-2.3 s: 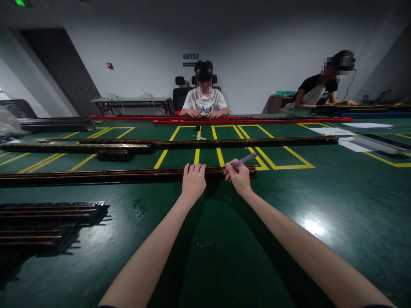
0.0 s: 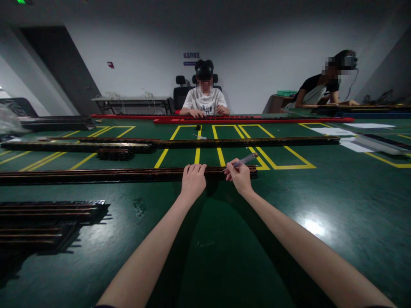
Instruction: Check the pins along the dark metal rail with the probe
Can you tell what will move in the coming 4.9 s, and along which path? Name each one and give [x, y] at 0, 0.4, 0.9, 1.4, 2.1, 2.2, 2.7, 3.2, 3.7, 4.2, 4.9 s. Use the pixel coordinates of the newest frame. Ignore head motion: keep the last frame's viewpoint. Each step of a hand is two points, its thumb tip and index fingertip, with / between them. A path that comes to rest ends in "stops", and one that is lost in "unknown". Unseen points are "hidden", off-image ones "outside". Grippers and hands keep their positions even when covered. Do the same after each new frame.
long dark metal rail: [123, 175] [123, 176] [121, 176] [121, 175] [121, 176] [120, 176] [120, 175] [120, 176] [120, 176] [116, 176] [114, 176]

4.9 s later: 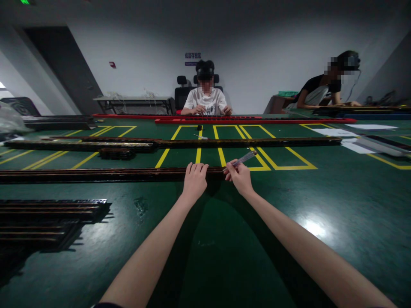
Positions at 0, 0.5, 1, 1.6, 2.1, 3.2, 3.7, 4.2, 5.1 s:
long dark metal rail: [116, 175] [117, 175] [117, 175] [115, 176] [113, 175] [111, 175] [110, 175] stops

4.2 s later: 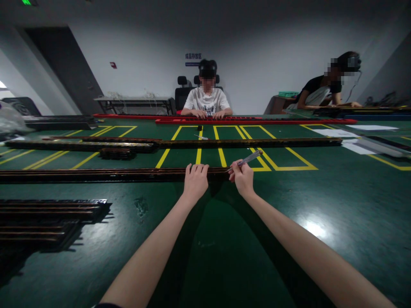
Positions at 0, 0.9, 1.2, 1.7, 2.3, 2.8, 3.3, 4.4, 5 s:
long dark metal rail: [110, 175] [108, 176] [106, 176] [106, 176] [105, 175] [102, 175] [98, 175] [99, 175] [95, 176]
left hand: [204, 173]/[209, 166] [202, 173]/[207, 167] [201, 174]/[208, 167] [211, 175]/[208, 167] [209, 174]/[208, 167] [206, 174]/[209, 167] [205, 174]/[208, 167] [204, 174]/[208, 166] [192, 173]/[193, 167]

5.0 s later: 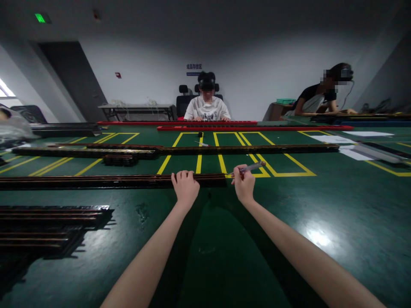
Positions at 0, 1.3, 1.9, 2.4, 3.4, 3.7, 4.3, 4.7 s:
long dark metal rail: [99, 182] [97, 184] [110, 182] [121, 181] [137, 181] [138, 181] [137, 181] [147, 181]
gray pen-shaped probe: [249, 168] [218, 189] [224, 182] [229, 181] [228, 180] stops
left hand: [192, 179]/[194, 173] [203, 184]/[202, 178] [191, 177]/[198, 172] [173, 177]/[182, 173] [185, 178]/[195, 173] [173, 174]/[181, 168] [171, 177]/[180, 173] [169, 177]/[177, 171]
right hand: [234, 166]/[233, 172] [212, 185]/[212, 183] [226, 181]/[222, 178] [231, 179]/[227, 178] [229, 180]/[225, 179] [228, 180]/[225, 180] [223, 181]/[221, 179] [231, 183]/[225, 179]

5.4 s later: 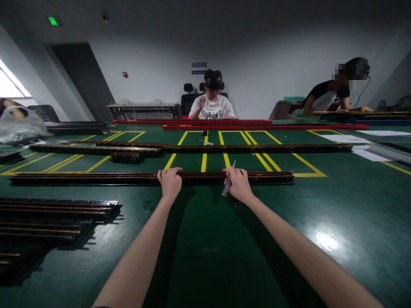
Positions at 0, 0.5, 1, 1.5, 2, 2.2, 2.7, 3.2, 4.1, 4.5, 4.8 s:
long dark metal rail: [152, 179] [163, 179] [165, 179] [175, 178] [174, 178] [183, 178] [182, 179] [197, 180] [208, 180] stops
left hand: [176, 176]/[184, 171] [177, 176]/[186, 171] [178, 176]/[187, 172] [186, 178]/[194, 172] [189, 172]/[190, 170] [187, 171]/[188, 172] [186, 171]/[186, 175] stops

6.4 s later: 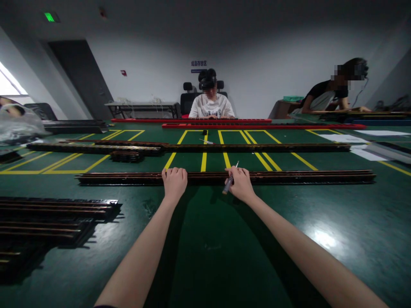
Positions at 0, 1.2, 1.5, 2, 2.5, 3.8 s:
long dark metal rail: [227, 178] [237, 178] [239, 179] [249, 181] [267, 180] [274, 180]
right hand: [228, 180]/[228, 178] [224, 180]/[225, 179] [225, 182]/[226, 180] [229, 183]/[228, 180] [241, 182]/[235, 180] [233, 182]/[230, 178]

